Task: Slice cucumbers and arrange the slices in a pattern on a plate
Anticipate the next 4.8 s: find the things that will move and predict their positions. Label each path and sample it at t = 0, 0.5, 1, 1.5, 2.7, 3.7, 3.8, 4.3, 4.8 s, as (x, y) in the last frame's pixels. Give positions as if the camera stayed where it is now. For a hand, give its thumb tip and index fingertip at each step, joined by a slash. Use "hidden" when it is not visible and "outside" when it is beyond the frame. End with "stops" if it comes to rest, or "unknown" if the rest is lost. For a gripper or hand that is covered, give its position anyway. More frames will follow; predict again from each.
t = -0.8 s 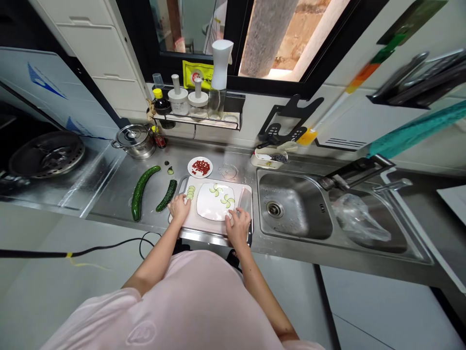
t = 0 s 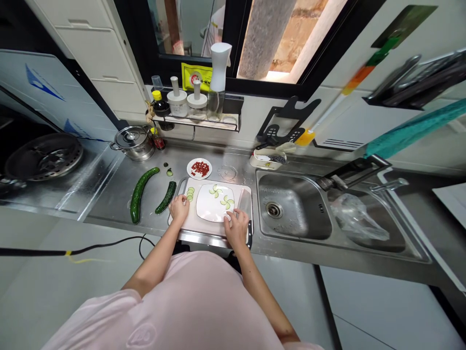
thin cucumber slice: (189, 197) (198, 193) (210, 190) (212, 194) (213, 205) (212, 211) stops
left hand: (187, 201)/(186, 199) (196, 192)/(195, 190) (208, 193)/(207, 190) (207, 193)/(211, 202) (214, 208)/(211, 202) (209, 211)/(212, 207) stops
right hand: (227, 218)/(226, 214) (225, 208)/(223, 203) (214, 193)/(212, 190) (217, 193)/(214, 195) (216, 207)/(215, 209) (216, 213)/(215, 215) stops

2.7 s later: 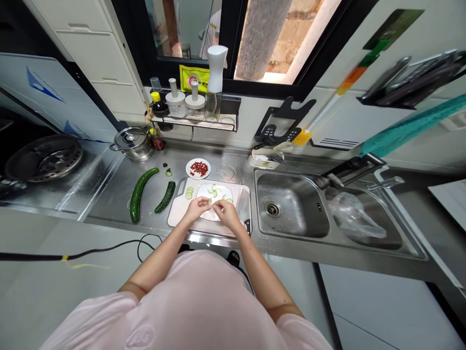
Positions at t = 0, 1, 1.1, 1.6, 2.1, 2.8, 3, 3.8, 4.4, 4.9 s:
left hand: (212, 207)/(210, 201) (208, 210)/(210, 206) (207, 210)/(210, 206) (209, 210)/(211, 207) (209, 211)/(211, 207) (209, 211)/(210, 207) (209, 211)/(210, 207) (210, 211)/(210, 209) (209, 211)/(209, 209) (201, 212)/(203, 210)
right hand: (214, 206)/(213, 208) (215, 212)/(213, 214) (214, 213)/(213, 214) (212, 213)/(212, 214) (212, 214)/(211, 214) (211, 214)/(211, 214) (211, 214)/(211, 214) (213, 215)/(212, 214) (213, 214)/(212, 214) (227, 219)/(224, 215)

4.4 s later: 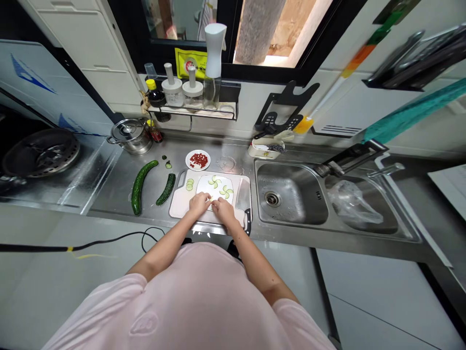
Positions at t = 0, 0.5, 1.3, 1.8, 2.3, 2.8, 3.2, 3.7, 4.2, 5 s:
thin cucumber slice: (189, 188) (189, 188) (189, 187) (190, 187) (198, 187) (213, 188) (214, 190) (213, 192) stops
left hand: (210, 202)/(211, 199) (202, 202)/(204, 201) (188, 190)/(185, 187) (188, 189)/(187, 188) (197, 186)/(195, 185) (213, 190)/(212, 188) (210, 187)/(216, 198) (212, 192)/(214, 196) (211, 196)/(207, 191) (212, 193)/(209, 186)
right hand: (214, 205)/(213, 204) (228, 209)/(225, 205) (228, 209)/(225, 205) (229, 208)/(225, 205) (229, 202)/(226, 199) (216, 189)/(214, 190) (219, 188)/(217, 190) (216, 193)/(215, 195) stops

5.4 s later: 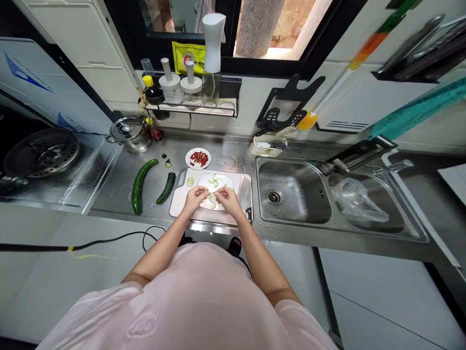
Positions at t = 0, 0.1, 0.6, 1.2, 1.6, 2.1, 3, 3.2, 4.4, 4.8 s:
left hand: (209, 193)/(208, 191) (210, 194)/(208, 192) (208, 201)/(209, 199) (208, 202)/(209, 201) (207, 202)/(208, 201) (207, 201)/(208, 199) (208, 205)/(212, 203) stops
right hand: (215, 193)/(217, 194) (217, 193)/(217, 194) (217, 198)/(216, 198) (217, 200)/(216, 199) (216, 200)/(215, 200) (218, 199)/(216, 197) stops

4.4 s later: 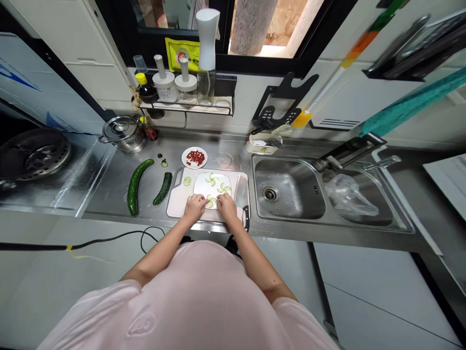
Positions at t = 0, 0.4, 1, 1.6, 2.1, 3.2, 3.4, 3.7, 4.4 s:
thin cucumber slice: (187, 182) (187, 182) (187, 182) (187, 182) (187, 182) (187, 181) (190, 182) (200, 186) (206, 186)
left hand: (204, 204)/(209, 202) (205, 204)/(210, 203) (205, 205)/(210, 204) (205, 204)/(209, 203) (191, 190)/(193, 186) (186, 184)/(185, 181) (190, 183)/(188, 180) (199, 185)/(199, 181) (204, 184)/(203, 184)
right hand: (219, 200)/(217, 199) (217, 201)/(217, 201) (219, 200)/(218, 199) (221, 200)/(219, 199) (221, 201)/(218, 201) (223, 202)/(220, 201) (222, 200)/(218, 199) (217, 191)/(214, 189) (211, 185)/(209, 187)

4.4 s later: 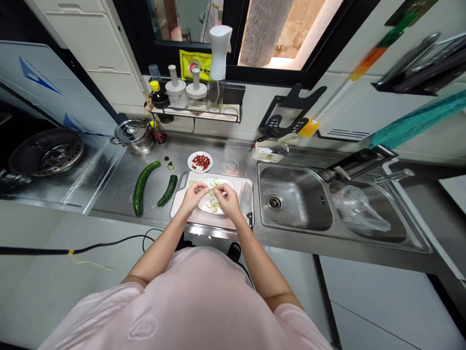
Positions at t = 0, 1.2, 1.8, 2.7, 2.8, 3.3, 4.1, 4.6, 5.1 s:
right hand: (216, 190)/(214, 192) (215, 192)/(212, 192) (211, 191)/(210, 194) (210, 192)/(210, 195) (210, 192)/(210, 195) stops

